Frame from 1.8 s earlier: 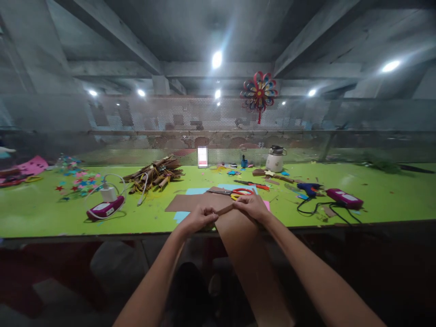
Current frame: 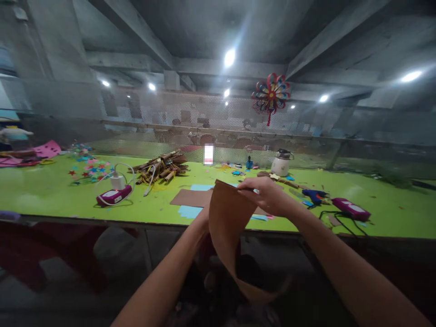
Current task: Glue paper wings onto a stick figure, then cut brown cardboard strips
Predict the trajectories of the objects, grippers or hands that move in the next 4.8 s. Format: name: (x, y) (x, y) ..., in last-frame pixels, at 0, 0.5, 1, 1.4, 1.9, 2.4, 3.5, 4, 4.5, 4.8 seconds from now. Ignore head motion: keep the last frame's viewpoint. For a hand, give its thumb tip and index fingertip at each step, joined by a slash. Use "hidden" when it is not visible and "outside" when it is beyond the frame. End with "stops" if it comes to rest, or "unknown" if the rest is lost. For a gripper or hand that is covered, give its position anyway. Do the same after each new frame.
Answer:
long brown cardboard strip: (225, 232) (230, 263) (228, 272) (226, 273) (227, 271) (227, 272) (226, 275) (226, 272) (227, 269) (234, 268)
right hand: (241, 196)/(237, 199) (228, 209)/(227, 212) (230, 212)/(230, 214) (231, 213)/(232, 215) (235, 212)/(234, 214) (239, 214)/(239, 214) (237, 221)/(235, 222) (240, 218)/(235, 216) (239, 213)/(237, 205) (231, 210)/(236, 215)

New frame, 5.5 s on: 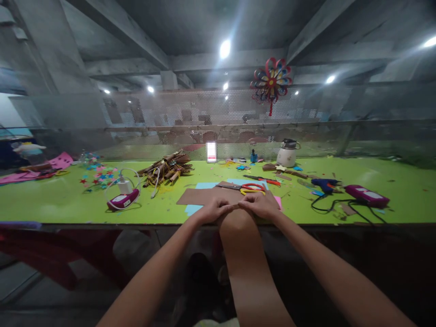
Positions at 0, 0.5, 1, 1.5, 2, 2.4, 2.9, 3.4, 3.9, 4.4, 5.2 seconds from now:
long brown cardboard strip: (247, 264) (245, 260) (236, 250) (229, 249) (229, 249) (230, 249) (254, 240) (242, 236) (223, 243) (241, 259) (238, 263)
left hand: (234, 207)/(227, 215) (233, 207)/(225, 214) (228, 209)/(222, 214) (227, 207)/(220, 213) (229, 208)/(222, 213) (225, 210)/(216, 215) (226, 195)/(224, 200) (236, 185)/(237, 187) (223, 199)/(220, 204) (224, 203)/(223, 205) (224, 201)/(225, 202)
right hand: (240, 203)/(243, 209) (238, 206)/(244, 209) (237, 207)/(244, 211) (237, 208)/(246, 214) (239, 210)/(245, 215) (240, 209)/(244, 213) (244, 196)/(230, 183) (246, 191)/(249, 192) (230, 199)/(229, 200) (237, 199)/(235, 202) (238, 200)/(236, 202)

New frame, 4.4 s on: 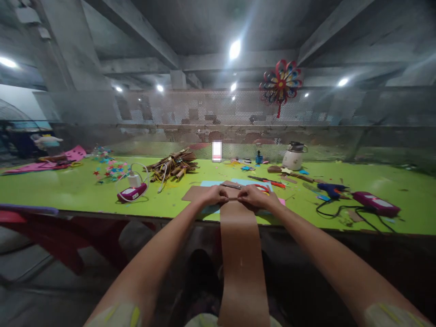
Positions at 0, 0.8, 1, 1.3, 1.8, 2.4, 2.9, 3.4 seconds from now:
left hand: (228, 201)/(227, 202) (228, 199)/(229, 200) (228, 199)/(228, 200) (227, 199)/(227, 200) (230, 198)/(228, 201) (224, 200)/(225, 203) (231, 194)/(227, 200) (237, 197)/(233, 201)

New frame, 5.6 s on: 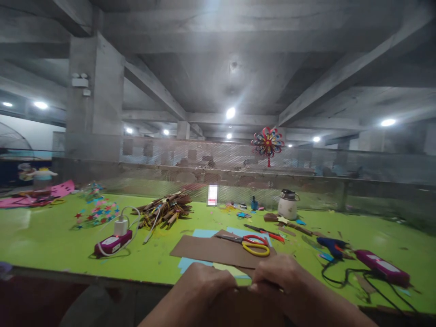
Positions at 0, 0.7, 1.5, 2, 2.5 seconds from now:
long brown cardboard strip: (245, 311) (242, 316) (241, 303) (259, 303) (247, 304)
left hand: (226, 304)/(227, 304) (225, 293)/(214, 304) (213, 260)/(213, 268) unknown
right hand: (256, 285)/(259, 296) (264, 298)/(263, 302) (267, 257)/(252, 253) (252, 256)/(251, 256) (243, 266)/(245, 269)

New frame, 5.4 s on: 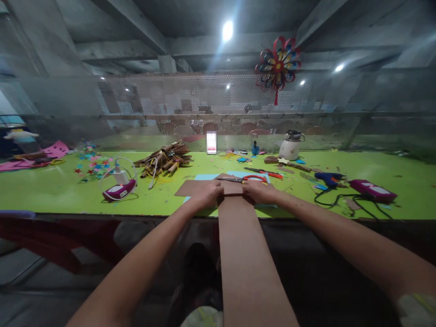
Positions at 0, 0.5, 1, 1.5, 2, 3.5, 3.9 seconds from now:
long brown cardboard strip: (247, 256) (237, 227) (235, 230) (234, 236) (237, 240) (244, 233) (268, 224)

